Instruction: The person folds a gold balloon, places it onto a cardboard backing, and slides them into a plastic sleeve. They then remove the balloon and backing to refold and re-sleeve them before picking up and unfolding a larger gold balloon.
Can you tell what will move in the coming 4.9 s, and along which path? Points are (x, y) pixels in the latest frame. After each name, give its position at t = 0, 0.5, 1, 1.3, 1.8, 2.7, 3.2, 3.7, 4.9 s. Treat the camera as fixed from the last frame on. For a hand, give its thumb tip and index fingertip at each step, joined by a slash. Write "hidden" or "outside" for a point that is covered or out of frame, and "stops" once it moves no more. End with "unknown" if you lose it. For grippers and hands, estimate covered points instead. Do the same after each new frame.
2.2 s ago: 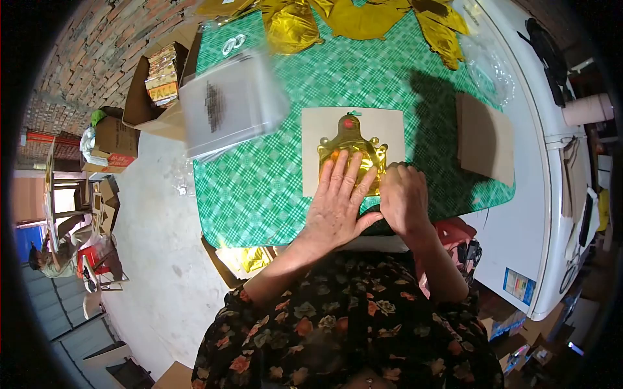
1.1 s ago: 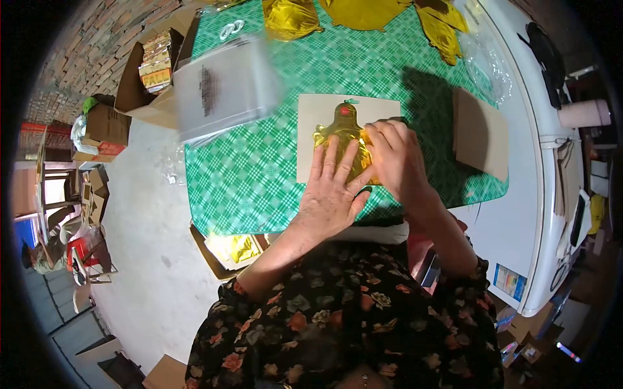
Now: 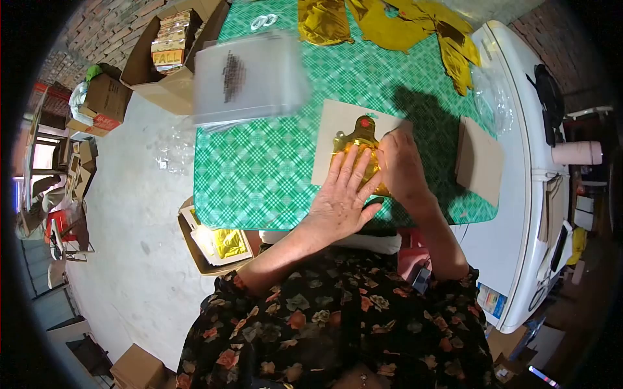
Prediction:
right hand: (378, 154)/(384, 143) (386, 150)/(391, 143) (389, 152)/(392, 145) (389, 152)/(393, 145) (389, 149)/(393, 146) (378, 155)/(376, 129) (373, 151)/(372, 135) (370, 148)/(371, 130) (373, 151)/(374, 129)

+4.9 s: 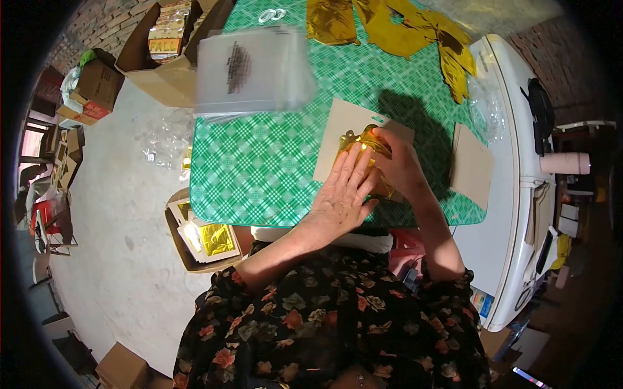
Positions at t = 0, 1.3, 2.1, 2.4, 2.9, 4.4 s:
gold foil balloon: (367, 160) (362, 164) (367, 166) (377, 174) (375, 170) (376, 169)
cardboard backing card: (364, 151) (364, 151) (364, 151) (364, 151) (364, 151) (400, 116)
left hand: (375, 204)/(373, 169) (376, 203)/(373, 166) (367, 196)/(375, 161) (377, 179)/(390, 147) stops
right hand: (374, 152)/(376, 131) (373, 146)/(371, 140) (363, 200)/(385, 159) (361, 200)/(384, 159) (368, 194)/(387, 156) (443, 89)/(439, 85)

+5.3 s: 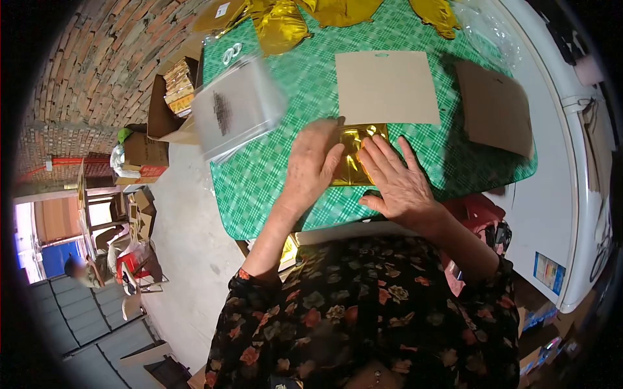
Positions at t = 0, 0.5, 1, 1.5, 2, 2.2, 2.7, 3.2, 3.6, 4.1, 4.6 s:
gold foil balloon: (354, 156) (352, 156) (353, 158) (354, 169) (350, 169) (342, 169) (319, 155) (321, 153) (326, 158) (323, 176) (299, 151)
left hand: (340, 150)/(335, 122) (342, 139)/(325, 130) (355, 148)/(345, 145) (344, 158)/(329, 165) (339, 162)/(331, 163) (332, 159)/(331, 160) (300, 147)/(307, 133) (300, 152)/(310, 138) (306, 157)/(314, 148) (312, 176)/(314, 174) (280, 151)/(288, 148)
right hand: (361, 199)/(366, 151) (363, 199)/(365, 152) (369, 200)/(366, 153) (356, 234)/(343, 198) (354, 236)/(340, 203) (364, 215)/(359, 188) (469, 59)/(468, 55) (398, 37)/(399, 38) (348, 56)/(343, 41) (282, 62)/(283, 59) (222, 56)/(224, 56)

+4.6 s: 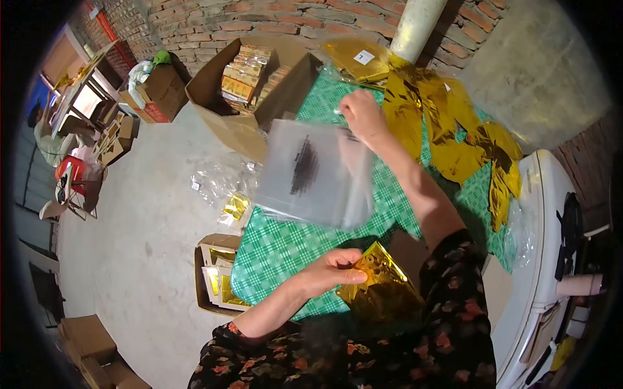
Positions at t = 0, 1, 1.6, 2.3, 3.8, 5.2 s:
gold foil balloon: (381, 286) (435, 261) (446, 278) (418, 290) (415, 290) (404, 282)
cardboard backing card: (409, 255) (417, 291) (413, 284) (406, 274) stops
small white ribbon coil: (340, 110) (427, 288) (426, 302) hidden hidden hidden
left hand: (365, 276)/(369, 273) (421, 262)/(413, 257) (424, 283)/(426, 281) (399, 310)/(414, 299) (418, 300)/(434, 276) (398, 280)/(414, 258)
right hand: (341, 110)/(342, 110) (403, 319)/(418, 306) (411, 300)/(421, 295) (411, 321)/(425, 310) (415, 320)/(430, 307) (404, 284)/(430, 262)

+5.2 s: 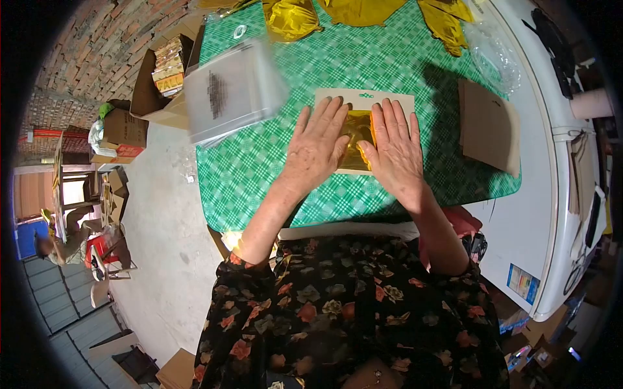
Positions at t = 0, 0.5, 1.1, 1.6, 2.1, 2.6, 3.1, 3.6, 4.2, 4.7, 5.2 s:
gold foil balloon: (357, 139) (351, 129) (378, 141) (376, 139) (375, 156) (374, 174) (375, 207) stops
cardboard backing card: (363, 132) (364, 132) (364, 132) (364, 132) (364, 132) (363, 162) (364, 195) (366, 198) (361, 198) (363, 193) (367, 197)
left hand: (346, 138)/(347, 106) (389, 142)/(383, 102) (387, 143)/(387, 111) (389, 143)/(389, 110) unknown
right hand: (363, 142)/(378, 107) (366, 142)/(377, 107) (388, 149)/(400, 118) (488, 74)/(488, 75) (430, 111)/(427, 107) (406, 231)/(405, 222) (384, 227)/(378, 207) (380, 223)/(360, 222) (377, 225)/(363, 214) (368, 230)/(367, 210) (367, 229)/(368, 210)

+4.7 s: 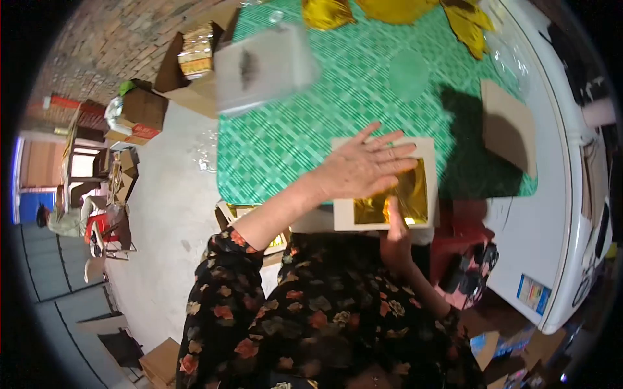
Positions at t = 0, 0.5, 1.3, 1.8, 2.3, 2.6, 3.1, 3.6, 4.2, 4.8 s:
gold foil balloon: (391, 193) (393, 196) (399, 198) (426, 208) (426, 208) (424, 207) (420, 207) (419, 207) (442, 214) (475, 236)
cardboard backing card: (384, 184) (387, 187) (395, 189) (422, 197) (422, 199) (418, 198) (414, 198) (412, 197) (436, 203) (474, 223)
clear plastic sleeve: (264, 67) (259, 68) (264, 66) (366, 89) (354, 73) (299, 47) (266, 66) (265, 69) (368, 57) (383, 115)
left hand: (395, 184)/(412, 162) (287, 72)/(267, 58) (264, 56)/(260, 57) (361, 84)/(331, 52) (333, 50)/(332, 64) (276, 23)/(263, 27) (278, 78)/(267, 66) (269, 83)/(262, 75) (337, 66)/(338, 62) (397, 163)/(392, 155)
right hand: (387, 220)/(388, 199) (387, 217)/(388, 199) (395, 219)/(398, 201) (413, 232)/(424, 213) (429, 222)/(417, 212) (424, 220)/(414, 211) (421, 223)/(414, 209) (410, 230)/(411, 215) (433, 233)/(431, 220) (467, 246)/(468, 231)

